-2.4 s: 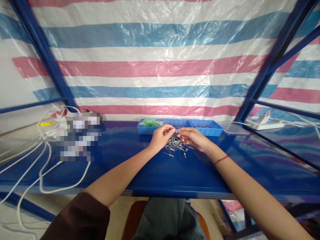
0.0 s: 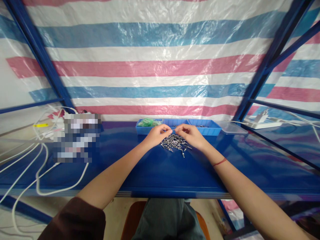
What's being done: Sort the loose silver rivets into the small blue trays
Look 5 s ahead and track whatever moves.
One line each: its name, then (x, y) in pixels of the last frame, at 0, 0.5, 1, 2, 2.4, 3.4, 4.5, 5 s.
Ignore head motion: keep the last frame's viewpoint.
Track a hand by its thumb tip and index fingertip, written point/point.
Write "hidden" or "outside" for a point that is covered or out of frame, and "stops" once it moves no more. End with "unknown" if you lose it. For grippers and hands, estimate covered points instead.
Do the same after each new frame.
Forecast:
silver rivet: (174, 130) (203, 119) hidden hidden hidden hidden hidden hidden
silver rivet: hidden hidden (171, 134) (173, 129) (173, 127) hidden hidden hidden
left hand: (172, 132)/(171, 132) (162, 147)/(165, 146) (170, 134)/(171, 134) (173, 130)/(175, 133) (172, 129)/(172, 128) (169, 143)/(170, 143) (171, 134)/(170, 133) (170, 131)/(170, 131)
right hand: (175, 130)/(175, 133) (201, 118)/(202, 120) (176, 137)/(173, 137) (174, 130)/(174, 130) (175, 129)/(173, 128) (182, 127)/(182, 132) (171, 139)/(171, 139) (173, 133)/(174, 134)

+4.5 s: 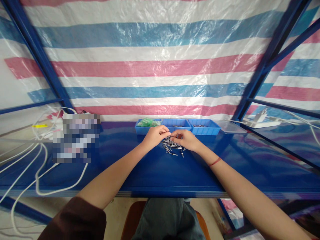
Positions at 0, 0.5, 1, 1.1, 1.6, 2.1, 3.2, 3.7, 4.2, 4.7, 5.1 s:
silver rivet: (170, 134) (172, 131) (199, 119) hidden hidden hidden hidden hidden hidden hidden hidden
silver rivet: (174, 154) (174, 154) (174, 154) (174, 153) (173, 133) (174, 131) hidden hidden hidden hidden hidden
left hand: (170, 134)/(169, 133) (170, 131)/(169, 131) (175, 152)/(174, 149) (176, 156)/(175, 154) (172, 132)/(172, 132) (174, 136)/(174, 135) (171, 147)/(171, 147) (173, 133)/(174, 134) (172, 129)/(171, 130) (176, 134)/(176, 136) (174, 133)/(172, 130)
right hand: (171, 139)/(170, 139) (172, 133)/(173, 134) (197, 118)/(197, 118) (196, 119)/(197, 117) (173, 138)/(171, 138) (174, 130)/(173, 130) (194, 121)/(194, 120) (176, 139)/(174, 137) (174, 134)/(174, 137) (175, 130)/(175, 132) (178, 129)/(180, 134)

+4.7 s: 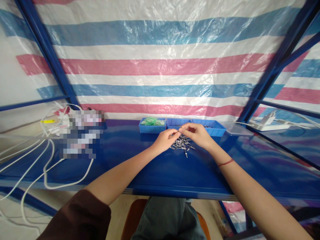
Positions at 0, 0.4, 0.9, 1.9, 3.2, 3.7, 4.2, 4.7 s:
silver rivet: hidden hidden hidden hidden (176, 131) (180, 131) (178, 130) (203, 121)
left hand: (180, 134)/(181, 136) (179, 132)/(177, 130) (185, 151)/(184, 151) (182, 145)/(181, 146) (174, 129)/(176, 127) (178, 133)/(180, 131) (177, 132)/(175, 131) (177, 141)/(177, 139)
right hand: (180, 130)/(180, 131) (183, 129)/(184, 134) (199, 122)/(200, 129) (186, 130)/(190, 137) (178, 138)/(176, 137) (181, 130)/(182, 132) (180, 131)/(179, 132) (204, 122)/(204, 123)

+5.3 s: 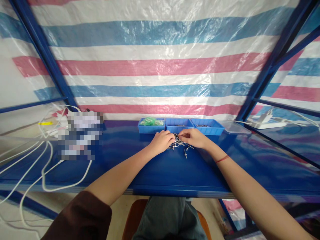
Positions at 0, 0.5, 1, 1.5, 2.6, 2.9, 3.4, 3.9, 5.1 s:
silver rivet: hidden hidden hidden hidden (175, 137) (176, 133) (176, 132) (178, 130) hidden
left hand: (175, 140)/(174, 141) (176, 131)/(177, 131) (175, 129)/(176, 129) (174, 129)/(175, 129) (174, 137)/(174, 139) (176, 134)/(175, 132) (175, 131)/(175, 131) (174, 133)/(174, 134) (182, 150)/(178, 135)
right hand: (180, 138)/(178, 139) (175, 136)/(174, 138) (175, 135)/(174, 137) (178, 129)/(177, 129) (178, 138)/(176, 141) (176, 137)/(174, 139) (176, 135)/(175, 136) (178, 130)/(178, 132) (193, 138)/(190, 137)

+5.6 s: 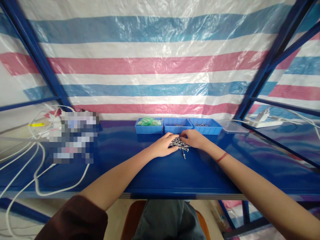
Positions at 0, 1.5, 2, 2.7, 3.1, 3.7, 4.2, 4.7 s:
silver rivet: hidden (177, 130) (185, 123) hidden hidden hidden hidden hidden
left hand: (178, 148)/(181, 136) (175, 131)/(176, 130) (173, 131)/(175, 128) (175, 142)/(175, 143) (177, 143)/(176, 143) (175, 134)/(177, 135) (175, 132)/(175, 131) (176, 132)/(176, 131)
right hand: (181, 138)/(180, 139) (178, 133)/(177, 133) (188, 122)/(188, 126) (185, 129)/(184, 127) (182, 133)/(179, 134) (177, 134)/(175, 132) stops

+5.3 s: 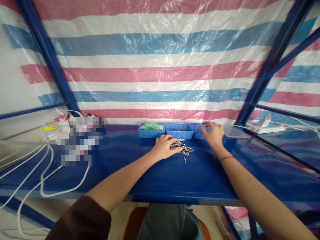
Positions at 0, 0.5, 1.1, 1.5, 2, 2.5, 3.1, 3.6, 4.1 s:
left hand: (181, 149)/(179, 142) (178, 148)/(178, 150) (176, 141)/(176, 142) (176, 141)/(176, 139) (177, 139)/(177, 139) (175, 137)/(175, 137) (177, 149)/(177, 144) (175, 146)/(176, 146) (176, 142)/(177, 142)
right hand: (201, 125)/(202, 124) (195, 129)/(194, 126) (180, 144)/(177, 145) (179, 140)/(178, 142) (178, 141)/(176, 142) (180, 136)/(180, 136) (202, 123)/(203, 122) (183, 138)/(182, 141) (181, 142)/(178, 143)

